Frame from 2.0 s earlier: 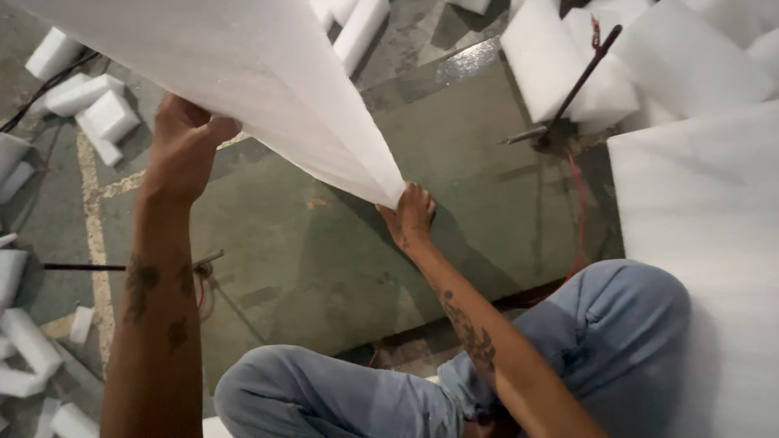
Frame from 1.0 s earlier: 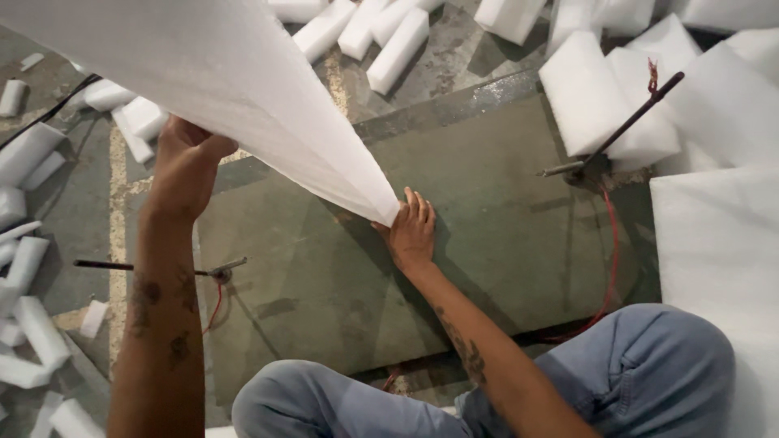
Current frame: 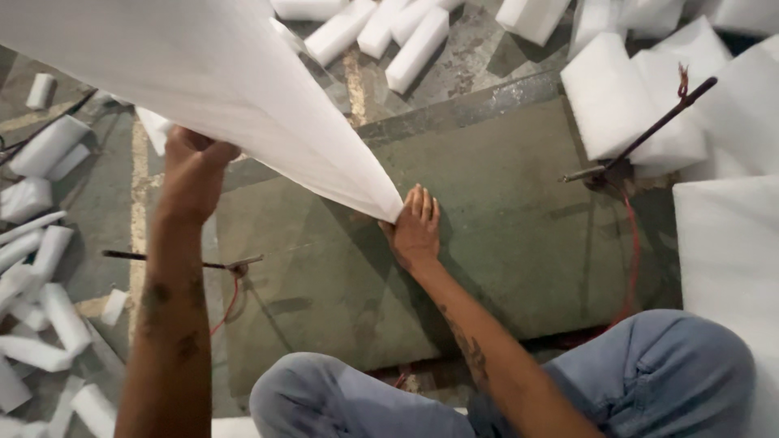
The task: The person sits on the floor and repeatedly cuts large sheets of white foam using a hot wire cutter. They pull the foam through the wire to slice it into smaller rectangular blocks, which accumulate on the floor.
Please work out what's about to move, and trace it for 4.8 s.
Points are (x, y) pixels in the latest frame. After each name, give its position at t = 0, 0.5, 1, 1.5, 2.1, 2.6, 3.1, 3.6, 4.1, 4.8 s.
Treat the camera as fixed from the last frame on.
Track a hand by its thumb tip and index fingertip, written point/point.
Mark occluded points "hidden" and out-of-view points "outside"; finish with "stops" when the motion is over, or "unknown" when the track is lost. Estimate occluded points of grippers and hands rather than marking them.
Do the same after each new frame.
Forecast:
large white foam sheet: (219, 79) (112, 45) (117, 266) (76, 366) (301, 203) outside (726, 100) (670, 110) (615, 110) (520, 99)
small white foam block: hidden hidden (476, 311) (464, 207) (438, 82) outside stops
left hand: (237, 147)/(237, 118) (108, 131)/(80, 97) (102, 370)/(98, 298) outside/(63, 414) (299, 394)/(273, 324) (519, 224)/(523, 149) (506, 211)/(517, 148) (492, 191)/(485, 121) (471, 171)/(462, 99) (418, 145)/(414, 92)
right hand: (381, 222)/(414, 191) (417, 295)/(441, 256) (524, 328)/(497, 293) (505, 207)/(513, 181) (493, 373)/(491, 290) (554, 302)/(581, 279) (533, 295)/(562, 273) (514, 279)/(542, 261) (502, 269)/(534, 247) (470, 246)/(510, 225)

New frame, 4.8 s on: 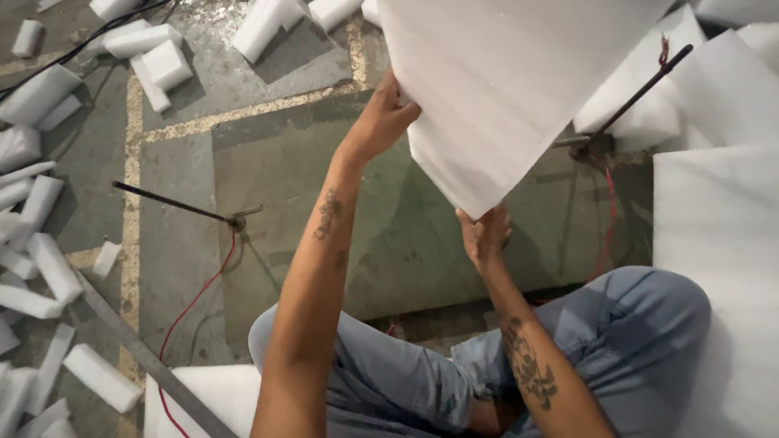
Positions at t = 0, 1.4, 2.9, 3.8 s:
large white foam sheet: (505, 73) (368, 73) (317, 45) (211, 116)
left hand: (415, 108)/(412, 61) (317, 84)/(327, 63) (268, 87)/(249, 52) (301, 255)/(283, 221)
right hand: (457, 212)/(493, 194) (400, 183)/(434, 165) (398, 257)/(424, 217) (541, 252)/(536, 255)

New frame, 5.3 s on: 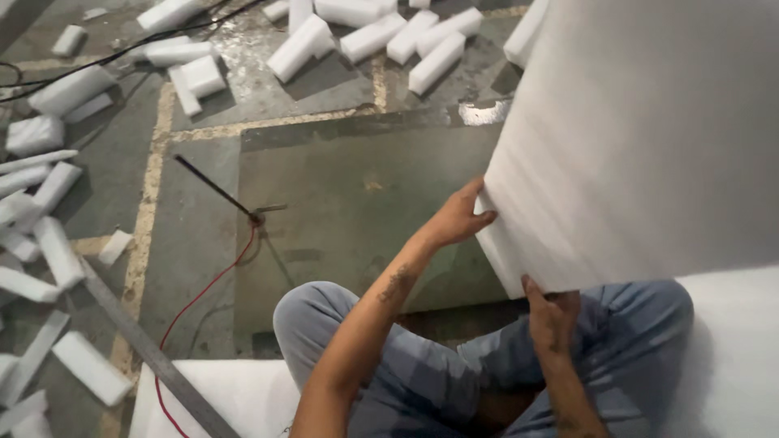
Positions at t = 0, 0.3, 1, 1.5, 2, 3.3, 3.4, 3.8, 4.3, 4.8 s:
large white foam sheet: (639, 146) (640, 157) (602, 142) (570, 134) (534, 127) (465, 124) (460, 123) (446, 123) (432, 122) (424, 119)
left hand: (496, 215)/(495, 174) (499, 207)/(492, 171) (464, 218)/(449, 199) (477, 259)/(458, 218) (481, 249)/(453, 211) (459, 236)/(435, 205) (458, 234)/(433, 204) (451, 227)/(424, 204) (443, 217)/(418, 203) (439, 212)/(415, 200)
right hand: (526, 278)/(542, 266) (521, 271)/(542, 258) (502, 248)/(514, 236) (495, 231)/(508, 220) (482, 219)/(491, 216) (454, 199)/(471, 189) (450, 198)/(469, 188) (441, 196)/(469, 179) (429, 186)/(454, 169) (420, 183)/(445, 165)

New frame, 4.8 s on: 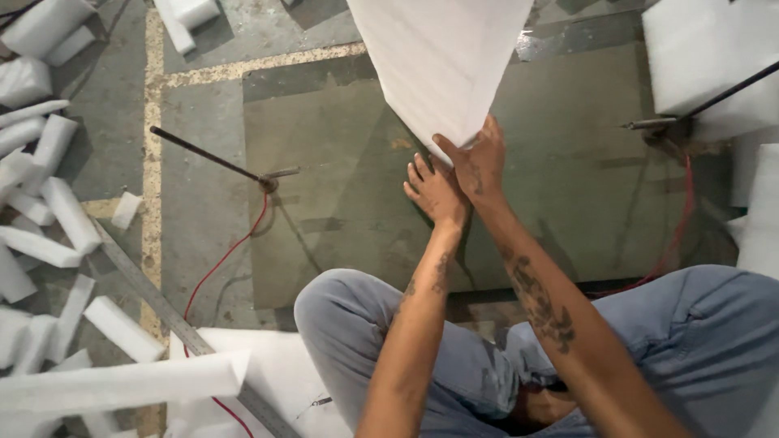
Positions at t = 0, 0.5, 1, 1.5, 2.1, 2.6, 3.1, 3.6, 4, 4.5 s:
large white foam sheet: (441, 55) (432, 61) (412, 60) (398, 55) (463, 29) outside outside outside (610, 127) (526, 313)
small white foam block: hidden hidden hidden hidden hidden (490, 188) (520, 133) hidden hidden hidden
left hand: (458, 169)/(430, 155) (468, 186)/(432, 166) (481, 210)/(456, 178) (509, 216)/(493, 189) (470, 231)/(424, 216) (504, 250)/(503, 223) (473, 186)/(485, 148) (568, 237)/(552, 209) (378, 267)/(371, 244) outside/(355, 415)
right hand: (435, 140)/(466, 116) (423, 136)/(456, 115) (410, 131)/(440, 111) (403, 126)/(434, 108) (441, 106)/(461, 83) (674, 207)/(702, 160) outside/(766, 197) (643, 246)/(627, 229) outside/(773, 177) (635, 313)/(691, 239)

